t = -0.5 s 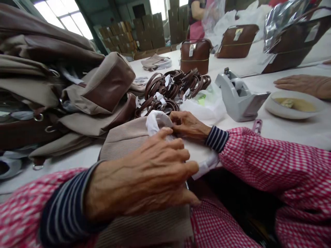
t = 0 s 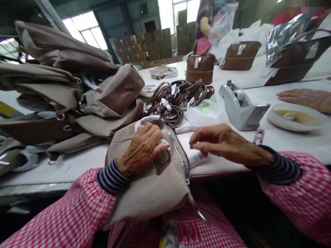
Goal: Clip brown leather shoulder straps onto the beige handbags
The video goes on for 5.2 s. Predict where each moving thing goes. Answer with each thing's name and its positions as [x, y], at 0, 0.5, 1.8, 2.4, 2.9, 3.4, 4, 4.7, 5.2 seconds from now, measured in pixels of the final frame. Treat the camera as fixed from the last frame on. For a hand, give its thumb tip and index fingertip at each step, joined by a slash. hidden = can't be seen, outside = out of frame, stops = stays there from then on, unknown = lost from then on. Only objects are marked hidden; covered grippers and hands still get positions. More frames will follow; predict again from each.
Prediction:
beige handbag with brown trim: [147, 176] [147, 178] [152, 134] [148, 149] [145, 161] [140, 159] [148, 172] [145, 173] [143, 173]
right hand: [194, 147]/[193, 149] [191, 191]/[187, 193] [183, 164]/[193, 162] unknown

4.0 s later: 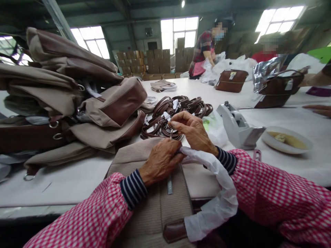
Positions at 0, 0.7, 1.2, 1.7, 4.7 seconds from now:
beige handbag with brown trim: [150, 193] [150, 195] [149, 196] [149, 199] [164, 157]

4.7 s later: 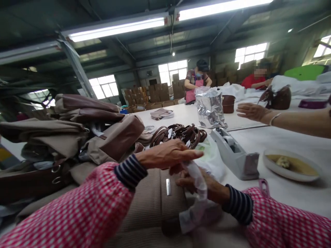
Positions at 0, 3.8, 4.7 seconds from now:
beige handbag with brown trim: [155, 200] [164, 115] [164, 115]
beige handbag with brown trim: [116, 138] [119, 142] [129, 182]
left hand: [201, 156]/[186, 173] [109, 148]/[107, 149] [84, 203]/[86, 200]

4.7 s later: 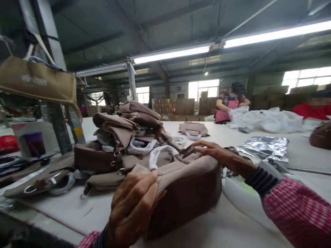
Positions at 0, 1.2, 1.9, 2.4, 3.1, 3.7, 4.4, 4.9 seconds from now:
beige handbag with brown trim: [176, 186] [192, 205] outside outside [185, 244] [187, 242] [192, 234] [195, 234]
left hand: [156, 190]/[162, 188] [172, 153]/[166, 145] [192, 184]/[196, 172] [223, 213]/[224, 197] [189, 188]/[179, 196] [194, 186]/[189, 183] outside outside
right hand: [196, 147]/[191, 148] [235, 186]/[241, 191] [226, 192]/[225, 200] unknown

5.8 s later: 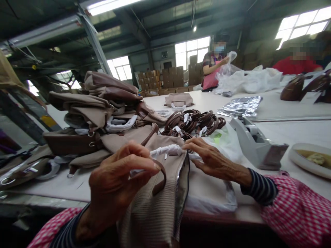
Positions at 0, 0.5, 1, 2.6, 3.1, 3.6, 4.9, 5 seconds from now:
beige handbag with brown trim: [158, 193] [138, 160] [172, 180] [158, 180] [158, 192] [165, 198] [157, 198] [155, 197]
right hand: [194, 157]/[183, 150] [173, 149]/[175, 153] [192, 165]/[204, 175] [170, 170]/[167, 169] [185, 174]/[184, 180] [201, 174]/[196, 177] [172, 155]/[170, 152] [169, 155]/[169, 152]

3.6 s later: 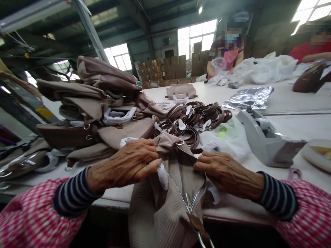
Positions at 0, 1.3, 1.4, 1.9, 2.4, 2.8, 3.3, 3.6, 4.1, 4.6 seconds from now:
beige handbag with brown trim: [165, 196] [156, 195] [155, 194] [153, 182] [153, 187] [154, 196] [156, 191] [158, 184] [160, 182] [161, 184]
left hand: [164, 162]/[151, 171] [164, 161]/[155, 170] [165, 161]/[155, 170] [160, 145]/[156, 149] [155, 146]/[164, 144] [159, 154]/[163, 157] unknown
right hand: [204, 171]/[199, 174] [173, 149]/[171, 147] [170, 149]/[170, 147] [166, 151]/[168, 152] [170, 148]/[169, 148] [174, 168]/[175, 173] [177, 170]/[174, 173] [179, 171]/[174, 173] [176, 171]/[173, 169] [231, 138]/[222, 135]

